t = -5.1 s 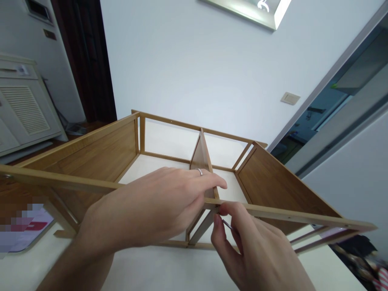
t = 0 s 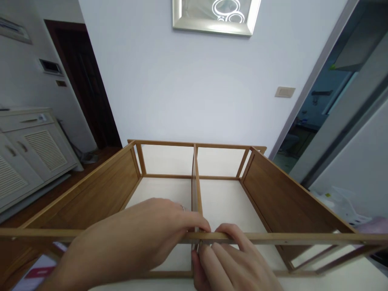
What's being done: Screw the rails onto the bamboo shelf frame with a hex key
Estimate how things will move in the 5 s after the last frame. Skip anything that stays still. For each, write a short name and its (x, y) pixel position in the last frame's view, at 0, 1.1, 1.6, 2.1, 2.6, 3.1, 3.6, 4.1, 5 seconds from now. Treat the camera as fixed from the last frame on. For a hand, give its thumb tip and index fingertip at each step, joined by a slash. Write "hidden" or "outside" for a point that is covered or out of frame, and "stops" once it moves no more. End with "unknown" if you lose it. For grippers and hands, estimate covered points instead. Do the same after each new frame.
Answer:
left hand: (186, 230)/(208, 239) (194, 223)/(197, 236) (189, 226)/(194, 238) (190, 226)/(195, 239) unknown

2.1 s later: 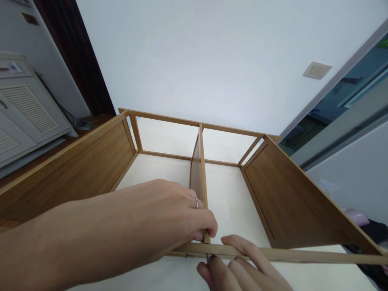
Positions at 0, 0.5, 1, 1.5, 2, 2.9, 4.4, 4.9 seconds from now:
metal hex key: hidden hidden hidden hidden hidden outside (203, 266) (202, 271)
metal screw: hidden (207, 257) (203, 260) (204, 266) (204, 265) (204, 264) (204, 267) (203, 264)

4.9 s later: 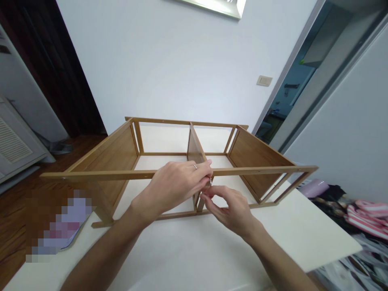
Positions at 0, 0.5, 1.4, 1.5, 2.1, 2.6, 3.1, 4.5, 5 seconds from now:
metal hex key: (210, 184) (208, 188) (216, 179) (217, 179) (215, 185) (206, 187) (204, 187) (194, 212) (219, 187)
left hand: (205, 176)/(207, 172) (200, 176)/(209, 164) (212, 181)/(206, 169) (211, 180)/(206, 169) (207, 179)/(207, 168) (206, 177)/(204, 179) (205, 176)/(204, 179) (205, 175)/(206, 178) (207, 175)/(206, 176)
right hand: (206, 195)/(205, 194) (202, 199)/(206, 196) (219, 165)/(226, 168) (221, 170)/(228, 170) (213, 194)/(215, 199) (198, 193)/(200, 200) (198, 195)/(197, 196) (213, 203)/(203, 203) (227, 191)/(225, 194)

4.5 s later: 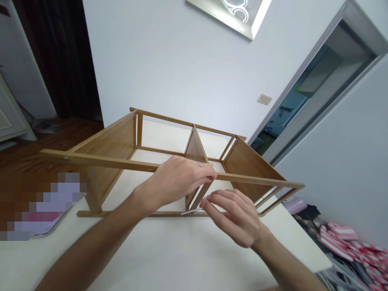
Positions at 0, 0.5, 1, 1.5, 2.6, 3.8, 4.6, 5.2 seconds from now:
metal hex key: (194, 211) (219, 190) (217, 189) (215, 188) (213, 188) (211, 187) (213, 193) (210, 193)
right hand: (213, 204)/(204, 203) (226, 195)/(225, 197) (222, 196)/(220, 199) (219, 197)/(216, 202) (222, 202)/(215, 211) (216, 200)/(212, 212) (212, 200)/(213, 198) (222, 214)/(206, 213)

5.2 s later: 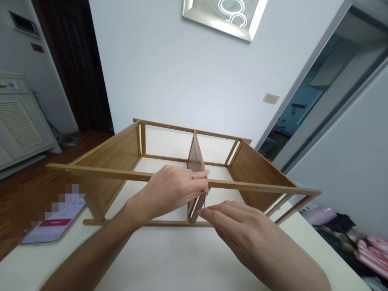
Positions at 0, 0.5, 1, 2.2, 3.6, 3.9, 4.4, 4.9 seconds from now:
metal hex key: (205, 202) (207, 201) (205, 197) (207, 196) (202, 198) (206, 196) (206, 195) (209, 193)
left hand: (202, 186)/(199, 191) (202, 186)/(201, 190) (205, 190)/(199, 191) (206, 188)/(206, 189) (205, 185)/(213, 185) (205, 187)/(206, 182) stops
right hand: (218, 225)/(199, 224) (222, 223)/(206, 220) (215, 219)/(203, 217) (206, 212)/(214, 219) (208, 218)/(205, 223) (218, 213)/(210, 223) (216, 211)/(212, 216) (224, 206)/(220, 218)

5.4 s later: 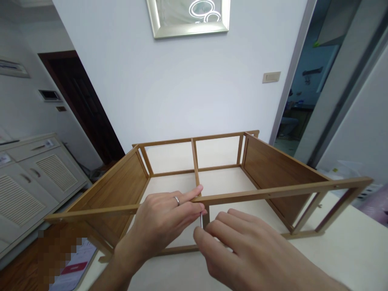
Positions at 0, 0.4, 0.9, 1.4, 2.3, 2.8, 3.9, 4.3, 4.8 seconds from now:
left hand: (200, 210)/(199, 210) (195, 208)/(201, 209) (196, 208)/(198, 210) (191, 208)/(199, 211) (195, 208)/(201, 210) (195, 208)/(202, 207) (197, 206)/(200, 207) (194, 208)/(199, 210) (198, 207)/(198, 208)
right hand: (209, 241)/(204, 251) (212, 249)/(203, 253) (192, 249)/(205, 251) (193, 234)/(199, 246) (206, 261)/(204, 264) (211, 255)/(199, 258) (222, 252)/(209, 264) (222, 248)/(206, 257) (221, 244)/(210, 255)

